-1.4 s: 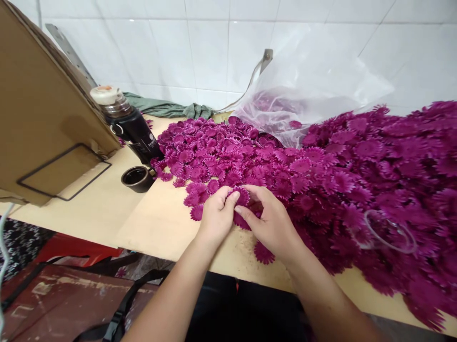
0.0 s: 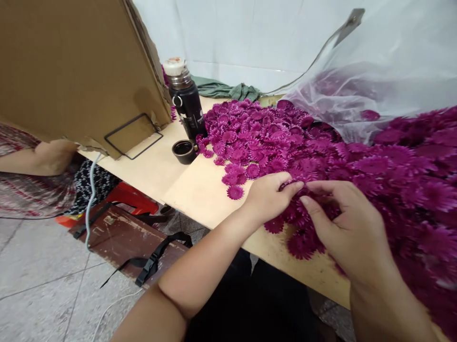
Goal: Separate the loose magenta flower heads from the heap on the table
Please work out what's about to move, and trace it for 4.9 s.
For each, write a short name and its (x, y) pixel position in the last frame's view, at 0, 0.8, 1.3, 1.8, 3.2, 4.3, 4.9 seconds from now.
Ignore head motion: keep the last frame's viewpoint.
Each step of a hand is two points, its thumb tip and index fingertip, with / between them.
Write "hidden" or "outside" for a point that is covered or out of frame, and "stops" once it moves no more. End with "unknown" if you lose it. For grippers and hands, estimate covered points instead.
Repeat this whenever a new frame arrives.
stack of magenta flower heads: (296, 188) (286, 194) (298, 189) (297, 187) (292, 196) (292, 196) (305, 197)
left hand: (301, 183)/(284, 195) (293, 193)/(289, 193) (299, 188)/(289, 196) (299, 182)/(292, 193) (297, 191)/(288, 195) (297, 192)/(290, 195) (308, 189)/(302, 186)
right hand: (303, 196)/(302, 188) (364, 171)/(370, 163) (297, 196)/(299, 181) (340, 194)/(336, 177) (452, 268)/(442, 221) outside (303, 204)/(294, 195)

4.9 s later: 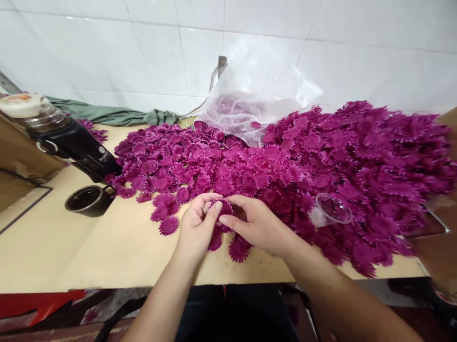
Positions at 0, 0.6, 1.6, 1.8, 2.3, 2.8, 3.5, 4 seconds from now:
stack of magenta flower heads: (222, 209) (227, 204) (388, 214) (384, 212) (367, 209) (388, 215) (373, 213) (375, 207)
left hand: (221, 202)/(221, 198) (226, 208)/(225, 195) (343, 213)/(335, 216) (340, 203)/(341, 198) (321, 210)/(321, 199) (319, 242)/(317, 230) (319, 232)/(320, 229) (345, 217)/(339, 211)
right hand: (221, 217)/(214, 211) (225, 203)/(226, 211) (381, 208)/(371, 207) (380, 208)/(371, 205) (363, 205)/(356, 203) (382, 210)/(374, 207) (366, 212)/(356, 207) (365, 204)/(357, 197)

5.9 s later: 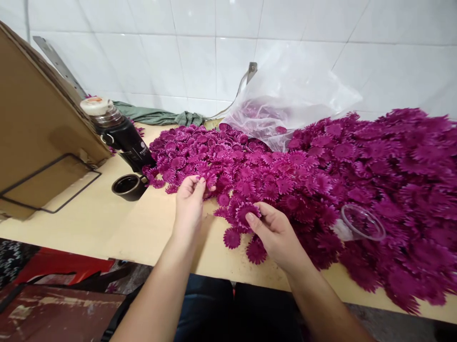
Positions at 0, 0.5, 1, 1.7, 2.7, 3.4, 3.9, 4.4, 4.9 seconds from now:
stack of magenta flower heads: (247, 215) (244, 205) (246, 218) (244, 209) (245, 209) (268, 211) (271, 208) (259, 204) (270, 197)
left hand: (211, 181)/(208, 184) (244, 207)/(245, 198) (211, 179)/(209, 181) (240, 200)/(242, 201) (238, 195)/(238, 196) (211, 171)/(213, 188) (251, 196)/(242, 202) (256, 193)/(247, 208) (241, 193)/(230, 180)
right hand: (245, 212)/(246, 221) (248, 199)/(253, 216) (243, 218)/(242, 222) (244, 205)/(247, 218) (242, 212)/(241, 215) (267, 207)/(281, 228) (266, 202)/(260, 210) (255, 209)/(250, 206) (269, 197)/(263, 193)

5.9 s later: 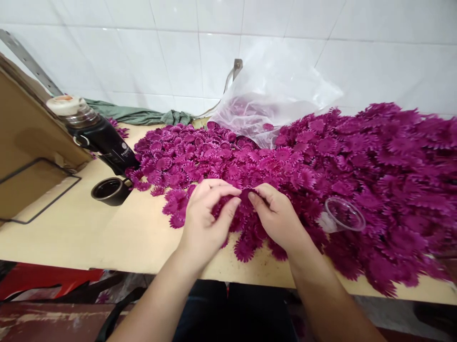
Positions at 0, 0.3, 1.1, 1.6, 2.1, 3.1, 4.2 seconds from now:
stack of magenta flower heads: (247, 198) (243, 195) (240, 195) (237, 198) (242, 196) (237, 197) (239, 194)
left hand: (236, 194)/(240, 188) (244, 198)/(248, 193) (218, 192)/(223, 178) (232, 187)/(230, 191) (233, 193)/(233, 180) (242, 201)/(244, 193) (240, 198)/(239, 186)
right hand: (249, 193)/(253, 207) (250, 187)/(257, 206) (242, 195)/(233, 192) (236, 196)/(240, 205) (242, 189)/(255, 206) (243, 191)/(250, 209) (240, 193)/(248, 209)

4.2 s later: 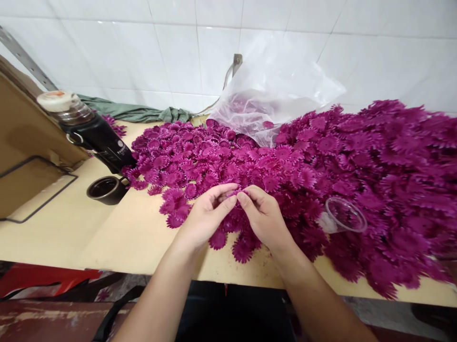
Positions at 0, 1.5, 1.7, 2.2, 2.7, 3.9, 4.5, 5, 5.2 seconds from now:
stack of magenta flower heads: (236, 194) (224, 191) (227, 191) (230, 199) (224, 197) (225, 199) (221, 206) (222, 201) (211, 206)
left hand: (238, 198)/(237, 185) (226, 186)/(219, 195) (228, 184)/(216, 199) (237, 198)/(228, 204) (232, 194)/(223, 207) (225, 189)/(215, 208) (230, 200)/(224, 208) (226, 192)/(219, 211) (218, 192)/(211, 212)
right hand: (237, 193)/(246, 209) (246, 186)/(245, 178) (232, 191)/(234, 181) (241, 182)/(242, 188) (238, 182)/(236, 175) (220, 208)/(220, 198) (269, 154)/(270, 153) (222, 202)/(222, 200) (254, 172)/(260, 171)

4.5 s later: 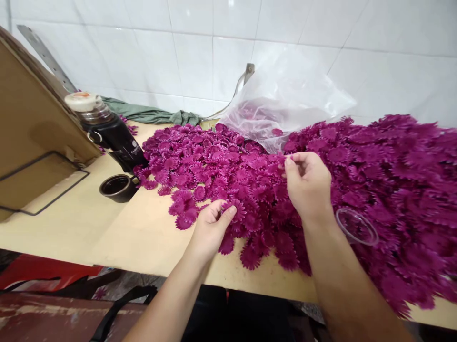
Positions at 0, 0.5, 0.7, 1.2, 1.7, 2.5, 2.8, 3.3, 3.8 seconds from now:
stack of magenta flower heads: (233, 210) (235, 205) (224, 209) (240, 198) (244, 197) (255, 213) (254, 207) (254, 207) (270, 212)
left hand: (244, 205)/(236, 212) (240, 196)/(231, 215) (233, 196)/(223, 216) (239, 200)/(238, 191) (248, 204)/(249, 197) (228, 190)/(228, 178) (250, 211)/(253, 204) (247, 212)/(251, 200) (209, 181)/(204, 183)
right hand: (282, 162)/(283, 160) (234, 206)/(235, 204) (267, 179)/(274, 177) (247, 194)/(239, 194) (247, 191)/(258, 206) (253, 214)/(251, 213) (257, 210)/(260, 207) (250, 206)/(253, 213) (262, 210)/(266, 217)

